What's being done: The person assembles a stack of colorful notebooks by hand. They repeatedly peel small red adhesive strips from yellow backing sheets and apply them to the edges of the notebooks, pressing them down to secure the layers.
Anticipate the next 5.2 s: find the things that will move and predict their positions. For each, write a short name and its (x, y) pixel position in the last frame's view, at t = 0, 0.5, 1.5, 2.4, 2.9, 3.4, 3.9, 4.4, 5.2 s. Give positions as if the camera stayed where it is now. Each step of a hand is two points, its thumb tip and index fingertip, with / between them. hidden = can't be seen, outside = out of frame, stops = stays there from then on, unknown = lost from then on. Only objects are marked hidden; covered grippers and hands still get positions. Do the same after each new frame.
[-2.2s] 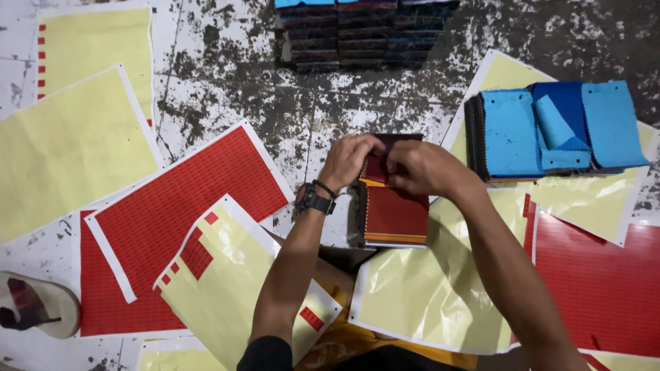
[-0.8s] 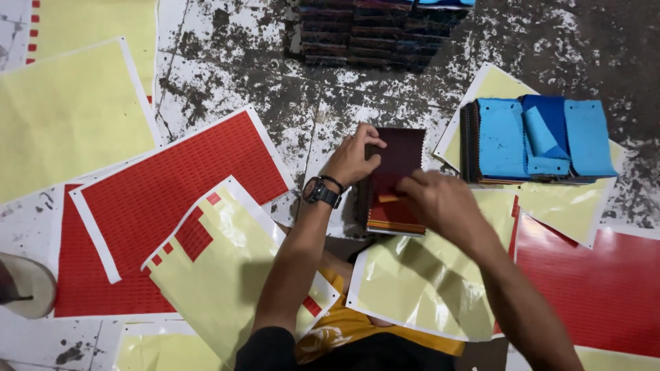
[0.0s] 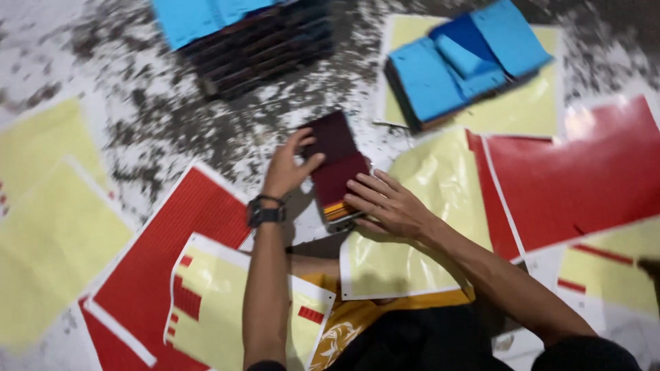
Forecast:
yellow backing sheet with red label band: (423, 216) (434, 228) (423, 229) stops
left hand: (322, 157)/(310, 129) (484, 167)/(482, 140) (465, 167)/(462, 147) (464, 154)/(451, 136) (457, 159)/(439, 136) (457, 156)/(435, 136) (457, 161)/(436, 134) (459, 154)/(432, 130) (451, 154)/(429, 136)
right hand: (354, 217)/(342, 197) (489, 153)/(479, 145) (469, 149)/(475, 146) (469, 156)/(465, 150) (460, 146)/(465, 144) (461, 139)/(468, 135) (466, 140)/(470, 138) (473, 130)/(476, 129) (454, 137)/(458, 135)

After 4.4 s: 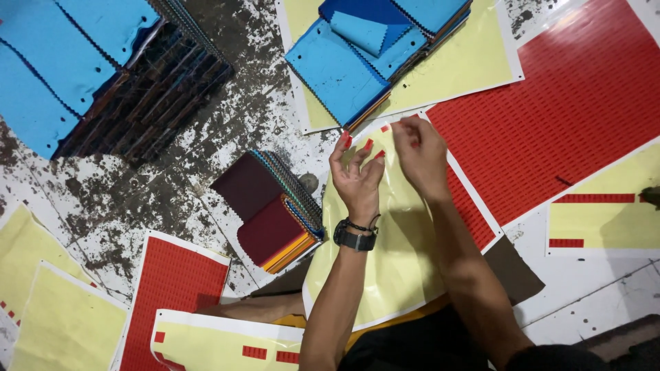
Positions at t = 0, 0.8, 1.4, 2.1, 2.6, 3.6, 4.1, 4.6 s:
small red adhesive label: hidden hidden hidden (209, 245) (214, 194) hidden hidden hidden
left hand: (385, 160)/(349, 142) (379, 161)/(349, 148) (250, 219)/(268, 196) (187, 257)/(210, 240) (201, 227)/(200, 215) (215, 212)/(196, 192) (219, 209)/(199, 186) (218, 200)/(223, 192)
right hand: (392, 129)/(400, 122) (380, 136)/(383, 134) (310, 203)/(313, 180) (220, 242)/(219, 239) (220, 192)/(221, 190) (221, 183)/(223, 183) (225, 190)/(224, 188) (232, 187)/(239, 182)

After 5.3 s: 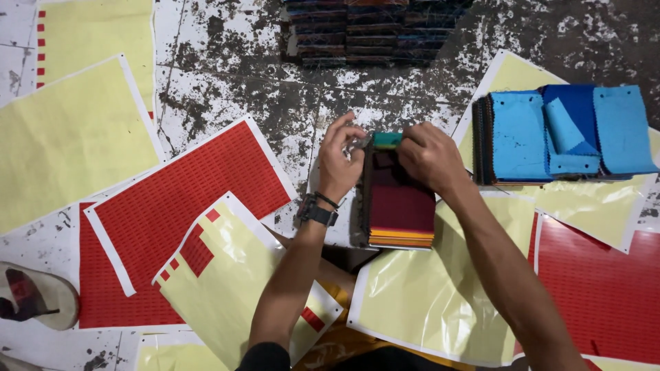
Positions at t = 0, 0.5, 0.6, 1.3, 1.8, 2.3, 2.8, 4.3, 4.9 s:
left hand: (355, 150)/(363, 137) (368, 154)/(376, 135) (368, 155)/(377, 134) (364, 149)/(375, 144) (349, 148)/(364, 134) (371, 144)/(374, 124) (354, 147)/(367, 144) (383, 122)/(401, 113) (382, 123)/(391, 116)
right hand: (395, 145)/(406, 152) (390, 155)/(386, 152) (394, 149)/(389, 148) (394, 149)/(400, 138) (395, 139)/(398, 143) (390, 155)/(388, 151) (392, 150)/(387, 148) (382, 165)/(374, 160) (376, 167)/(371, 159)

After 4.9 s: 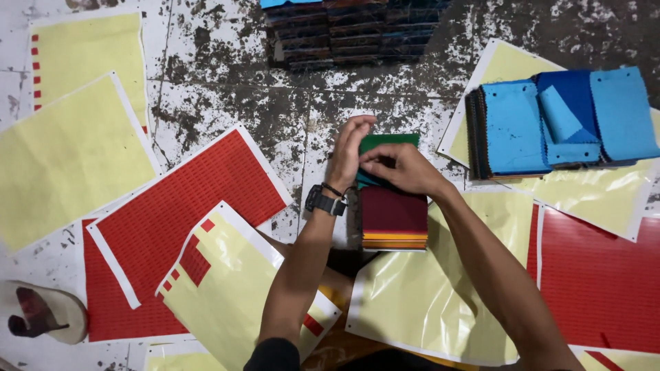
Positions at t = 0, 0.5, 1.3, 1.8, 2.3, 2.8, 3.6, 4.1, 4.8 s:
yellow backing sheet with scattered red labels: (240, 290) (240, 290) (240, 290) (240, 290) (240, 290) (240, 290) (240, 290) (240, 308) (258, 287)
left hand: (367, 124)/(377, 116) (347, 136)/(347, 127) (366, 143)/(358, 130) (369, 132)/(378, 130) (378, 155)/(383, 154) (366, 173)/(373, 164) (343, 178)/(355, 174) (185, 305)/(160, 294) (251, 295)/(220, 274)
right hand: (364, 168)/(359, 161) (379, 149)/(377, 151) (390, 142)/(389, 138) (394, 157)/(398, 150) (399, 187)/(394, 182) (404, 172)/(393, 166) (407, 170)/(397, 160) (233, 280)/(238, 244) (279, 220)/(273, 189)

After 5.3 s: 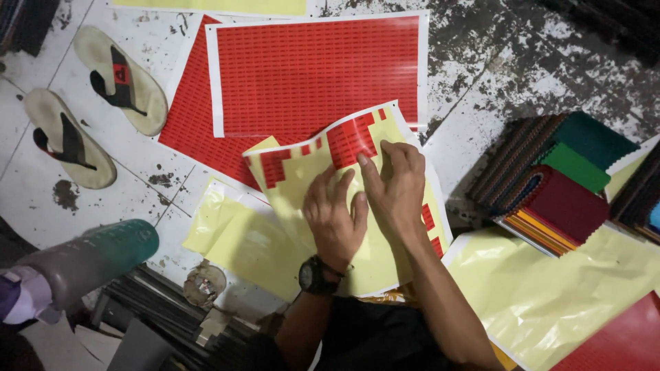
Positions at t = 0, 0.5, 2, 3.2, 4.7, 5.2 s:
left hand: (365, 191)/(353, 168) (361, 173)/(363, 157) (357, 152)/(336, 134) (350, 146)/(320, 120) (296, 137)/(290, 126) (291, 139)/(293, 126)
right hand: (359, 160)/(383, 146) (371, 158)/(381, 160) (365, 148)/(376, 144) (371, 138)/(371, 140) (339, 173)/(343, 171) (363, 141)/(371, 136)

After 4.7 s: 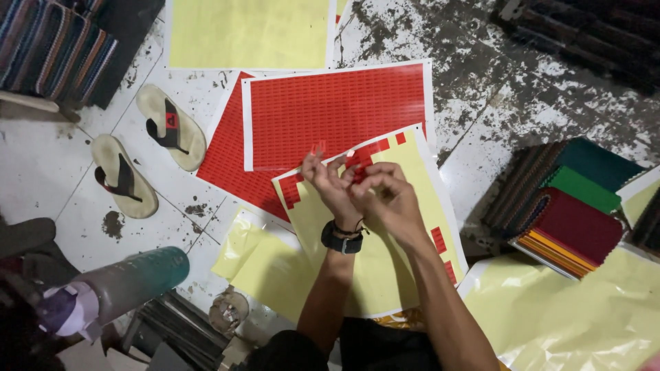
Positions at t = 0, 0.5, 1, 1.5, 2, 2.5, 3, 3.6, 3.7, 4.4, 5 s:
multicolored fabric swatch stack: (565, 206) (565, 206) (565, 206) (565, 206) (565, 206) (565, 206) (565, 206) (565, 208) (566, 206) (584, 205) (566, 208)
small red adhesive label: hidden hidden hidden hidden (571, 193) (588, 182) (585, 144) hidden hidden hidden hidden
small red adhesive label: hidden hidden hidden hidden hidden hidden hidden hidden hidden (591, 155) (576, 148)
left hand: (316, 164)/(311, 155) (312, 165)/(313, 154) (316, 167)/(317, 156) (343, 148)/(343, 136) (561, 176)/(570, 192) (590, 164)/(591, 161) (556, 145)/(570, 146) (566, 145)/(578, 148) (566, 144)/(583, 142) (569, 157)/(608, 141) (565, 145)/(582, 147)
right hand: (354, 192)/(358, 191) (375, 164)/(382, 160) (369, 153)/(374, 153) (372, 199)/(384, 174) (574, 208)/(575, 198) (596, 195)/(595, 192) (596, 153)/(590, 152) (592, 157)/(599, 144) (599, 152)/(598, 149) (600, 168)/(598, 162) (583, 158)/(579, 157)

